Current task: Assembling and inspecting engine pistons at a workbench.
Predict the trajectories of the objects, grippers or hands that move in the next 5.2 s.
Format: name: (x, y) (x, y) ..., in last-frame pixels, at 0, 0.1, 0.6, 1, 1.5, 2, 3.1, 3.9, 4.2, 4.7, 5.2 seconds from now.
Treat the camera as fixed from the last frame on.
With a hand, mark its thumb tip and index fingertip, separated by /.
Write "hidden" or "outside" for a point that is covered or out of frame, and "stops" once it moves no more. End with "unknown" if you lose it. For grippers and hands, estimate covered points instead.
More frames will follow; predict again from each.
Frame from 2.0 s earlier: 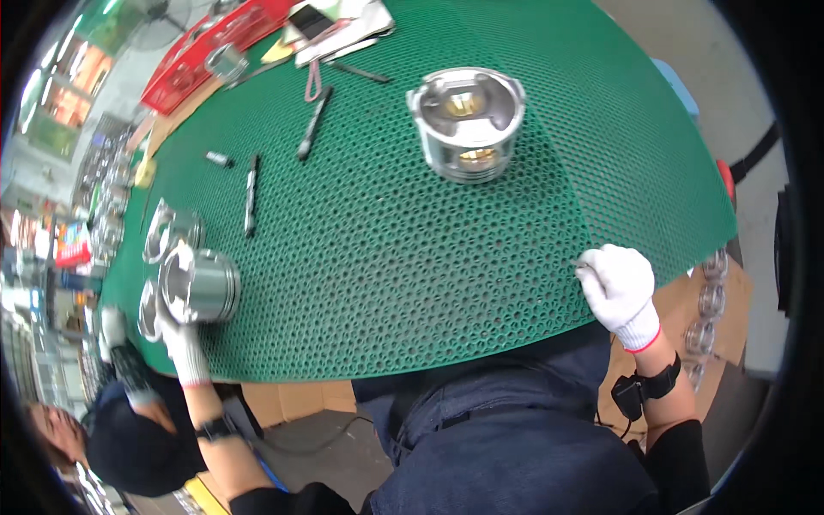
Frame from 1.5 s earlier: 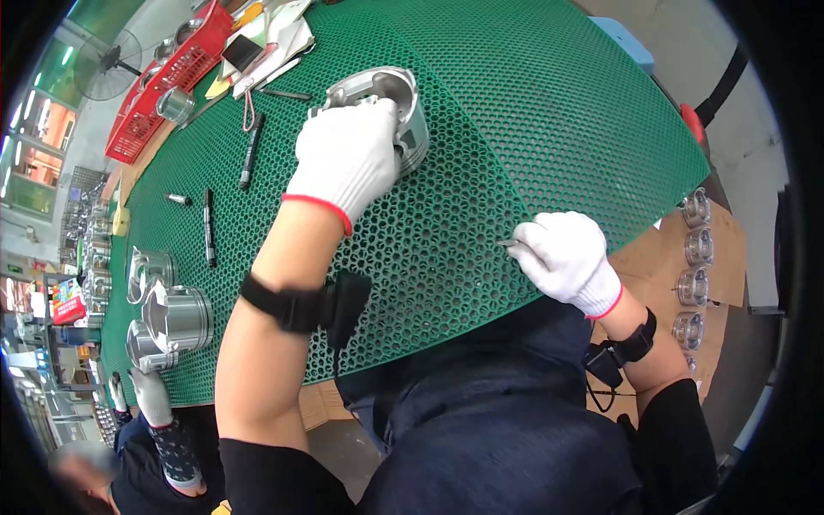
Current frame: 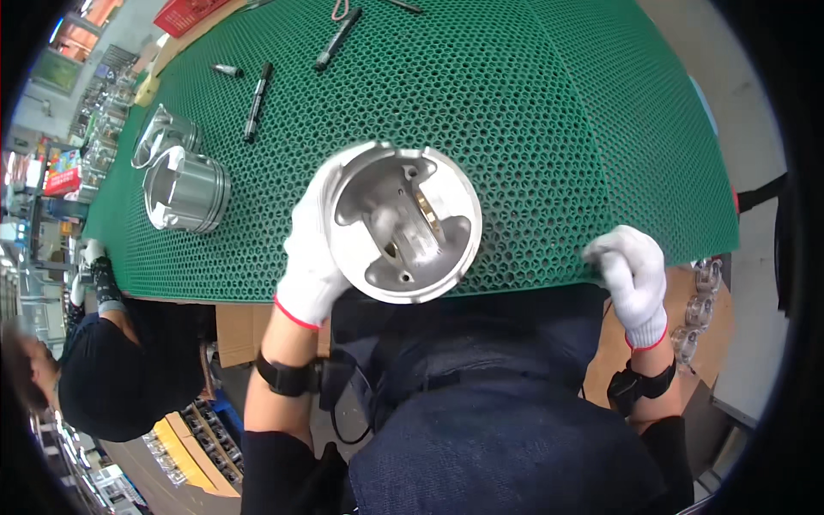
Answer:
silver aluminium piston: (403, 224) (459, 241) (508, 241) (522, 239) (407, 188) (410, 195) (526, 214) (392, 185) (339, 229) (135, 243) (141, 227)
thin metal deburring tool: (592, 261) (573, 268) (537, 254) (541, 292) (560, 306) (560, 294) (574, 265) (581, 126) (581, 123) (581, 126) (593, 117)
left hand: (386, 206)/(356, 151) (443, 214)/(452, 145) (504, 209)/(515, 163) (525, 183)/(511, 175) (429, 283)/(314, 191) (386, 193)/(357, 134) (532, 171)/(534, 153) (396, 270)/(402, 225) (364, 302)/(347, 257) (145, 240)/(129, 236) (320, 339)/(309, 327)
right hand: (601, 252)/(592, 251) (579, 269)/(569, 273) (534, 275)/(543, 269) (537, 295)/(573, 289) (568, 301)/(561, 303) (566, 289)/(543, 307) (566, 271)/(574, 265) (588, 177)/(578, 141) (593, 176)/(581, 142) (594, 176)/(582, 143) (608, 167)/(595, 138)

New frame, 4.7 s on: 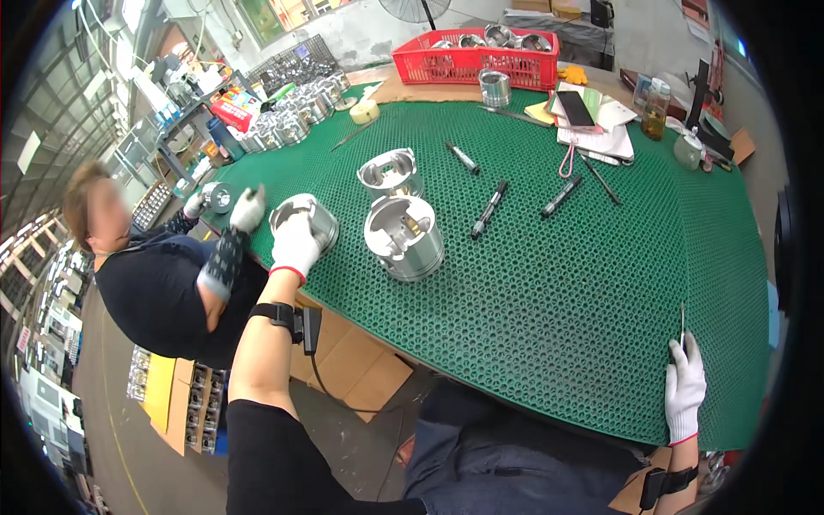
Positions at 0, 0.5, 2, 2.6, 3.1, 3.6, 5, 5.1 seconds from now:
silver aluminium piston: hidden hidden hidden outside outside outside (634, 332) (635, 332)
silver aluminium piston: hidden hidden hidden outside outside outside (668, 258) (665, 258)
thin metal deburring tool: (682, 330) (692, 325) (695, 363) stops
left hand: (326, 232)/(313, 218) (411, 403)/(405, 389) unknown
right hand: (674, 370)/(677, 343) (686, 366)/(687, 341) (657, 500)/(678, 483) outside outside outside (655, 302)/(647, 282) (652, 298)/(645, 277)

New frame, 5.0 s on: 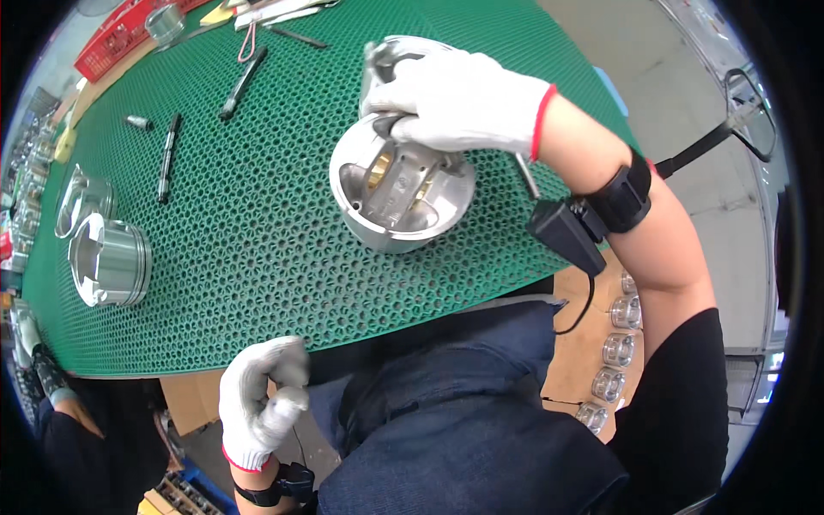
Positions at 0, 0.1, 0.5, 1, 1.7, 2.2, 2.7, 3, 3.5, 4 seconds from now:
silver aluminium piston: (402, 183) (399, 184) (376, 201) (334, 314) (292, 230) (336, 283) (526, 278) (536, 273) (496, 254) (386, 246)
silver aluminium piston: (402, 71) (392, 72) (397, 96) stops
thin metal deburring tool: (527, 175) (527, 175) (503, 141) (530, 195) (546, 192) (545, 227) (511, 273) (509, 281) (504, 343) (523, 322)
left hand: (308, 390)/(293, 342) (314, 396)/(291, 344) (411, 314)/(388, 212) (332, 328)/(316, 293) (319, 296)/(282, 257) (316, 275)/(268, 231) (465, 273)/(486, 220) (485, 247)/(493, 200) (439, 215)/(449, 149) (350, 314)/(257, 242)
right hand: (409, 132)/(383, 115) (397, 131)/(372, 111) (497, 155)/(490, 124) (538, 188)/(513, 164) (558, 192)/(527, 177) (545, 223)/(515, 201) (521, 283)/(516, 269) (520, 290)/(521, 273) (536, 323)/(524, 319) (534, 320)/(513, 329)

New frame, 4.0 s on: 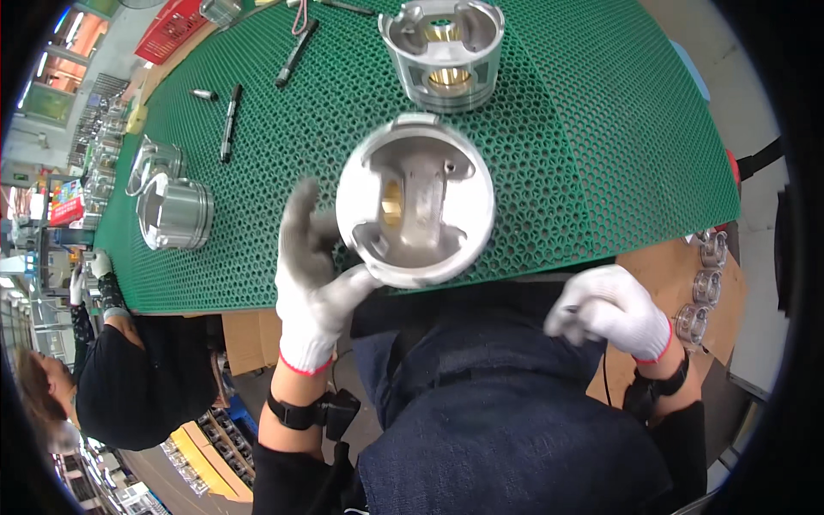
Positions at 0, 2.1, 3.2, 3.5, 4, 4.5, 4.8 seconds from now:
silver aluminium piston: (415, 201) (311, 243) (137, 277) stops
silver aluminium piston: (443, 54) (443, 54) (445, 49) (353, 174) (373, 234) (370, 218) (529, 252)
thin metal deburring tool: (570, 310) hidden (621, 195) (631, 210) (645, 189) (597, 231) (533, 259)
left hand: (383, 267)/(306, 192) (400, 301)/(381, 267) (430, 77)/(432, 47) (346, 207)/(336, 181) (376, 281)/(362, 254) (371, 208)/(328, 158) (499, 251)/(524, 187)
right hand: (580, 311)/(556, 316) (746, 316)/(742, 338) (634, 204)/(602, 195) (650, 211)/(609, 204) (653, 196)/(615, 182) (603, 235)/(578, 225) (558, 264)/(552, 265)

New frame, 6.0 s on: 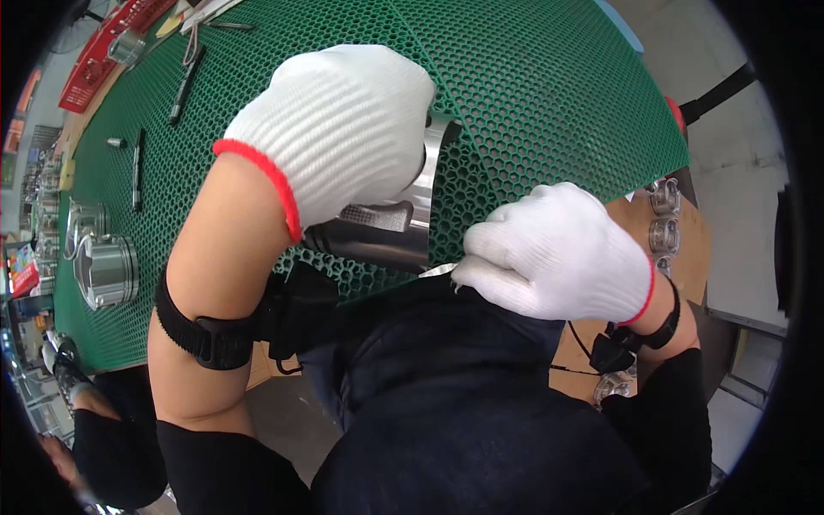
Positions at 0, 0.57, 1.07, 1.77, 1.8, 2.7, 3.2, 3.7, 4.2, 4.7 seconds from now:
silver aluminium piston: (384, 206) (273, 220) (301, 206) (440, 211) (437, 206) (257, 226) (151, 337) hidden hidden hidden
thin metal deburring tool: (442, 270) (679, 349) (512, 263) (461, 255) (464, 251) (430, 85) (451, 92) (435, 99) stops
left hand: (375, 140)/(382, 117) (304, 286)/(191, 217) (286, 200)/(263, 146) (414, 172)/(420, 123) (413, 162)/(417, 117) (300, 345)/(278, 292) (199, 366)/(168, 341) (111, 309)/(79, 285) (324, 287)/(342, 205) (340, 166)/(344, 146)
right hand: (467, 272)/(508, 261) (725, 435)/(672, 453) (529, 268)/(517, 260) (472, 262)/(496, 254) (475, 259)/(499, 250) (482, 158)/(455, 114) (498, 156)/(475, 119) (582, 204)/(595, 164) (517, 482)/(524, 479) (534, 471)/(534, 481)

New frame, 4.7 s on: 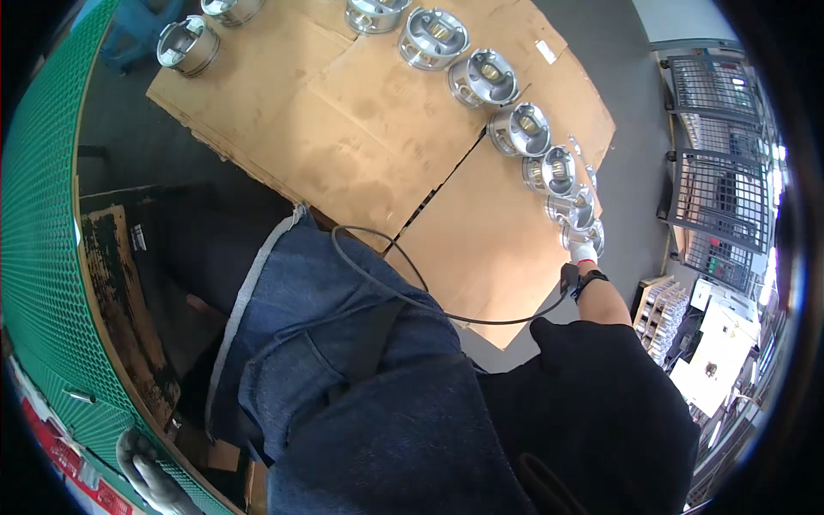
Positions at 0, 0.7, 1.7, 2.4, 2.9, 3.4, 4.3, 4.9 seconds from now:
silver aluminium piston: (582, 236) (541, 257) (15, 322) (24, 311) stops
silver aluminium piston: (570, 206) (570, 206) (570, 206) (553, 207) (557, 207) (501, 204) (133, 488) (207, 496)
silver aluminium piston: (550, 171) (550, 171) (550, 171) (543, 173) (519, 204) (419, 281) (96, 470) (96, 470)
thin metal deburring tool: (79, 395) (79, 395) (79, 395) (79, 395) (79, 395) (79, 395) (79, 395) (58, 377)
left hand: (131, 455)/(122, 431) (124, 442)/(118, 431) (190, 484)/(178, 474) (149, 464)/(147, 458) (174, 462)/(163, 456) (188, 486)/(175, 482) outside (226, 489)/(215, 488)
right hand: (568, 237)/(581, 238) (534, 256)/(540, 251) (54, 356)/(32, 347) (550, 168)/(560, 180) (532, 197)/(543, 190) (510, 143)/(464, 141) (66, 423)/(45, 412) (67, 379)/(60, 365)

